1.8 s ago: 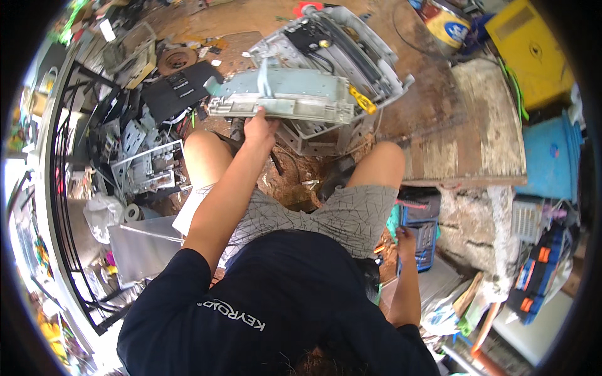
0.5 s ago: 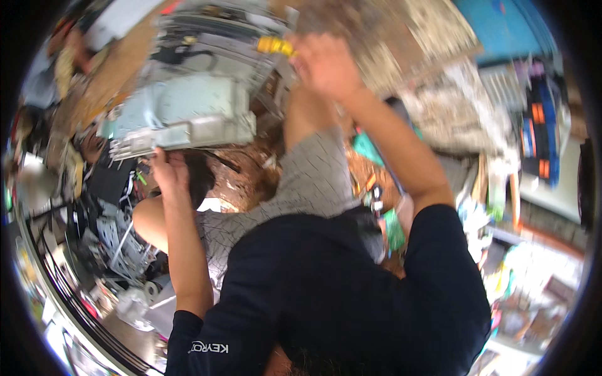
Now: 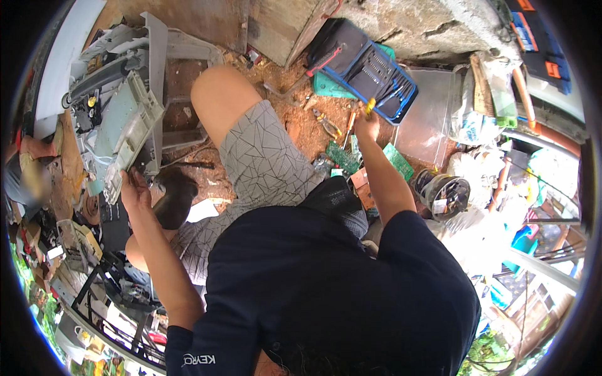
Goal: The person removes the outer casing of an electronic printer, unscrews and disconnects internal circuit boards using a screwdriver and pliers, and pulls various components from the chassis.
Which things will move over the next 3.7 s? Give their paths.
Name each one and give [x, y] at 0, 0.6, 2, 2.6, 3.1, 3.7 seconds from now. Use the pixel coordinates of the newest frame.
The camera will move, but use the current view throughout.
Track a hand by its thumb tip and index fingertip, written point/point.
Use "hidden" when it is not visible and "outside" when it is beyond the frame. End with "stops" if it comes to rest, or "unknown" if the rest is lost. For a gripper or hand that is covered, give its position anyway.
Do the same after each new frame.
pale green and grey printer panel: [125, 132] [118, 146] [131, 130] [127, 136] [126, 137] [131, 131]
yellow-handled tool: [369, 106] [322, 104] stops
orange-handled screwdriver: [351, 122] [351, 122] [112, 125] [91, 167] [90, 172] [107, 162]
left hand: [121, 172]/[128, 165] [132, 199]/[139, 200] [113, 189]/[122, 193] [122, 157]/[126, 151] [122, 156]/[123, 157] [126, 159]/[131, 156]
right hand: [360, 111]/[369, 110] [343, 125]/[355, 122] [127, 106]/[116, 89] [92, 153]/[85, 145] [91, 158]/[84, 148] [112, 154]/[117, 137]

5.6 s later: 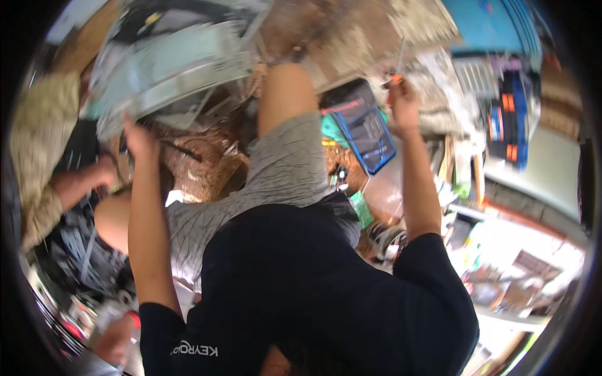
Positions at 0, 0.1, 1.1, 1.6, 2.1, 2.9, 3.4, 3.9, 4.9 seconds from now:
pale green and grey printer panel: [169, 75] [179, 67] [151, 73] [164, 78] [177, 68] stops
orange-handled screwdriver: [397, 77] [395, 104] [352, 132] [352, 132] [352, 132] hidden hidden hidden hidden
blue and black screwdriver: hidden hidden [369, 164] [387, 165] [410, 83] [207, 55] [192, 57] [192, 61] [197, 72]
left hand: [152, 96]/[145, 96] [135, 105]/[136, 105] [122, 117]/[127, 118] [135, 112]/[141, 116] [139, 102]/[145, 103] [162, 86]/[157, 93] [167, 83]/[158, 93] stops
right hand: [394, 80]/[391, 78] [386, 106]/[384, 107] [370, 161]/[371, 170] [379, 162]/[379, 166] [406, 95]/[405, 84] [214, 50]/[208, 47] [193, 48]/[192, 45] [188, 55]/[196, 45] [198, 71]/[207, 59]

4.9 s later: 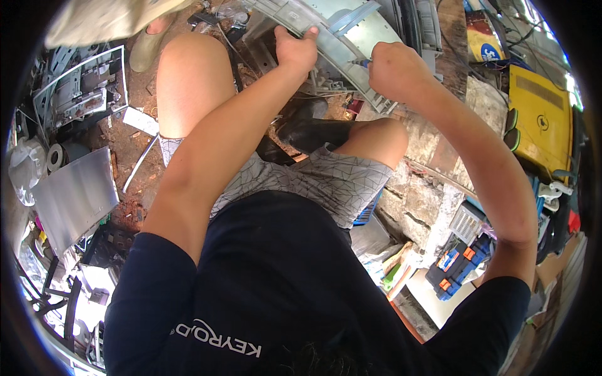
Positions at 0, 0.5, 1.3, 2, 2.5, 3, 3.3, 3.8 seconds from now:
pale green and grey printer panel: [334, 33] [332, 31] [340, 61] [337, 30] [333, 33] [337, 30] [342, 40] [333, 43]
blue and black screwdriver: [367, 63] [357, 63] [365, 57] [372, 52] [369, 52] [365, 51] [373, 53] hidden
left hand: [315, 29]/[291, 27] [316, 29]/[289, 25] [310, 22]/[285, 14] [313, 22]/[286, 13] [313, 26]/[281, 19] [316, 22]/[290, 16] stops
right hand: [372, 65]/[382, 65] [376, 78]/[377, 76] [367, 62]/[372, 63] [387, 50]/[397, 50] [375, 62]/[375, 58] [373, 48]/[374, 43] [387, 54]/[397, 57] [367, 60]/[361, 51]

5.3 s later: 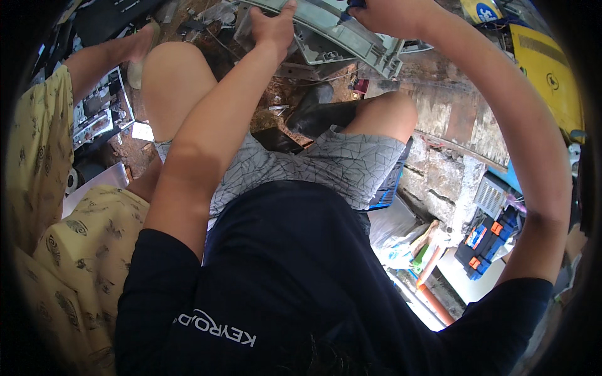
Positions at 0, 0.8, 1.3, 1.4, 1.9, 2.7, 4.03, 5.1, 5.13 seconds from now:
pale green and grey printer panel: [322, 17] [314, 18] [309, 15] [335, 19] [320, 20] [312, 11] hidden [310, 5] [309, 5]
blue and black screwdriver: [348, 13] [340, 20] [333, 16] [363, 22] [334, 27] hidden [343, 23] [352, 26] [354, 26]
left hand: [293, 1]/outside [288, 4]/[261, 4] [270, 9]/[244, 11] [290, 11]/outside [313, 32]/[322, 21] [321, 32]/[326, 24] unknown
right hand: [362, 8]/[350, 1] [354, 16]/[360, 18] [351, 15]/[360, 14] [365, 14]/[372, 14] [350, 30]/[358, 32] [349, 36]/[352, 34] [351, 23]/[351, 9] [364, 31]/[356, 19] [366, 31]/[360, 19]

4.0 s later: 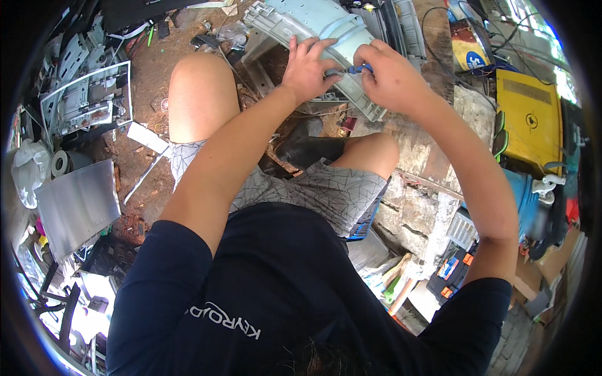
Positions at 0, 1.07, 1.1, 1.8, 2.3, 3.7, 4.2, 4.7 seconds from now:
blue and black screwdriver: [354, 70] [360, 73] [361, 74] [347, 74] [351, 73] [340, 72] [339, 72] [352, 71]
right hand: [361, 71]/[362, 59] [369, 79]/[364, 67] [371, 79]/[368, 68] [359, 76]/[354, 65] [358, 77]/[368, 72] [355, 81]/[352, 67] [358, 78]/[349, 64] [365, 78]/[350, 61]

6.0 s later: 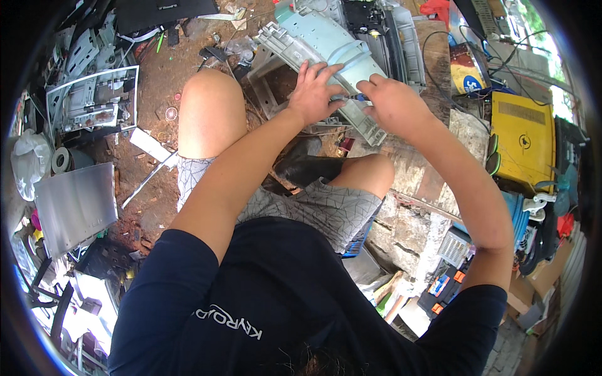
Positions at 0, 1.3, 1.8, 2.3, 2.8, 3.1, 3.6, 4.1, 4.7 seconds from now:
blue and black screwdriver: [360, 97] [367, 94] [361, 91] [373, 90] [367, 92] [355, 89] stops
left hand: [341, 105]/[343, 93] [300, 39]/[317, 16] [335, 99]/[344, 89] [341, 94]/[342, 86] [340, 96]/[341, 89] [339, 95]/[340, 87] [339, 96]/[339, 87] [338, 91]/[344, 83] [331, 92]/[337, 82]
right hand: [372, 106]/[367, 94] [374, 95]/[372, 92] [373, 87]/[365, 74] [376, 85]/[385, 73] [367, 91]/[372, 78] [370, 96]/[367, 76] [362, 90]/[362, 73] [368, 94]/[362, 78] [358, 90]/[360, 71]

